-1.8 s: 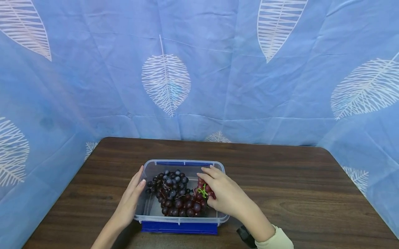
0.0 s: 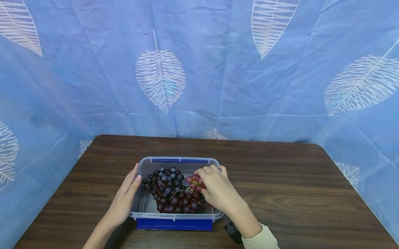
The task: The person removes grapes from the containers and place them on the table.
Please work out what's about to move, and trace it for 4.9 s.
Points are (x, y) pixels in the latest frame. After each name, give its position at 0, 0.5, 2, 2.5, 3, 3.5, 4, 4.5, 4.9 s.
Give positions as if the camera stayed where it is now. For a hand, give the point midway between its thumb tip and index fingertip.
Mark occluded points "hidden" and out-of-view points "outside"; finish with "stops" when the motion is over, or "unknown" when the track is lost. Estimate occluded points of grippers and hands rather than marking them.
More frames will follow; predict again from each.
light red grape bunch with green stem: (196, 183) (202, 178) (238, 171) (242, 179) (242, 184) (242, 188) stops
right hand: (202, 183) (203, 175) (237, 160) (243, 165) (243, 173) (243, 179) (245, 175) stops

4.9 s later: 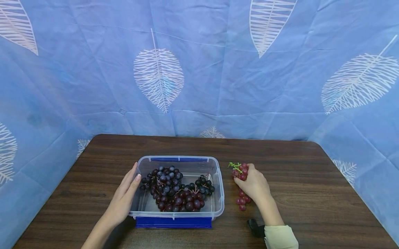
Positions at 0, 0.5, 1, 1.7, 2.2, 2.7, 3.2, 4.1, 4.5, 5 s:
right hand: (247, 173) (243, 171) (237, 168) (224, 171) (209, 180) (200, 192) (193, 198) (182, 202) (189, 201) (201, 192)

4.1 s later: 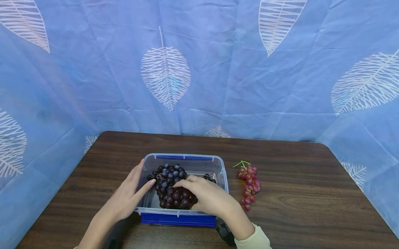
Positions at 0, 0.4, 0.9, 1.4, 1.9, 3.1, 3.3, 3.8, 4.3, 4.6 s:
large dark red grape bunch: (180, 198) (183, 197) (186, 195) (192, 194) (182, 193) (174, 195) stops
right hand: (186, 200) (194, 199) (206, 191) (205, 189) (184, 185) (178, 197) (176, 195) (174, 193) (179, 196) (181, 198)

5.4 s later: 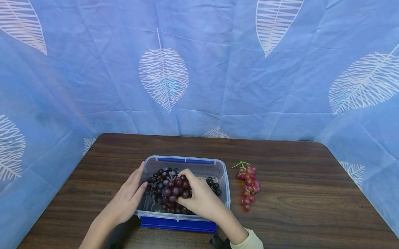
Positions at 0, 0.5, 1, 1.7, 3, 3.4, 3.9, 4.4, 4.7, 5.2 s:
large dark red grape bunch: (176, 193) (194, 182) (220, 167) (258, 161) (297, 182) (297, 189) (296, 193) (288, 189) stops
right hand: (181, 188) (197, 173) (224, 158) (264, 149) (302, 170) (302, 175) (299, 178) (293, 174) (292, 172) (291, 170)

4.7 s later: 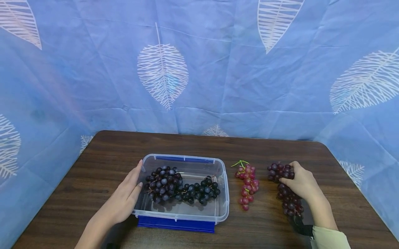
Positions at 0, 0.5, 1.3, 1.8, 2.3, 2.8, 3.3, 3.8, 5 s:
blue-black grape bunch: (200, 191) (200, 191) (200, 191) (200, 191) (200, 191) (200, 191) (188, 194) (188, 194) (184, 186)
right hand: (291, 172) (290, 170) (248, 172) (221, 179) (204, 189) (197, 192) (195, 194) (196, 196) (193, 185)

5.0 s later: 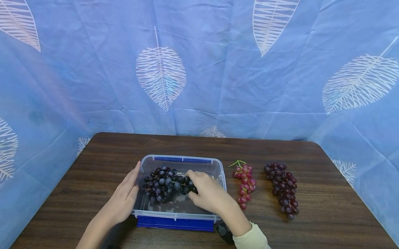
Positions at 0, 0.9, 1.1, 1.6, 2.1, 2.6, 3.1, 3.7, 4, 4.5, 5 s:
blue-black grape bunch: (185, 184) (211, 171) (213, 171) (231, 171) (252, 178) (258, 193) (261, 208) (255, 220) (251, 223) (251, 224) (252, 226)
right hand: (192, 185) (213, 168) (215, 167) (234, 167) (255, 173) (261, 185) (263, 197) (259, 212) (255, 217) (257, 222) (257, 226)

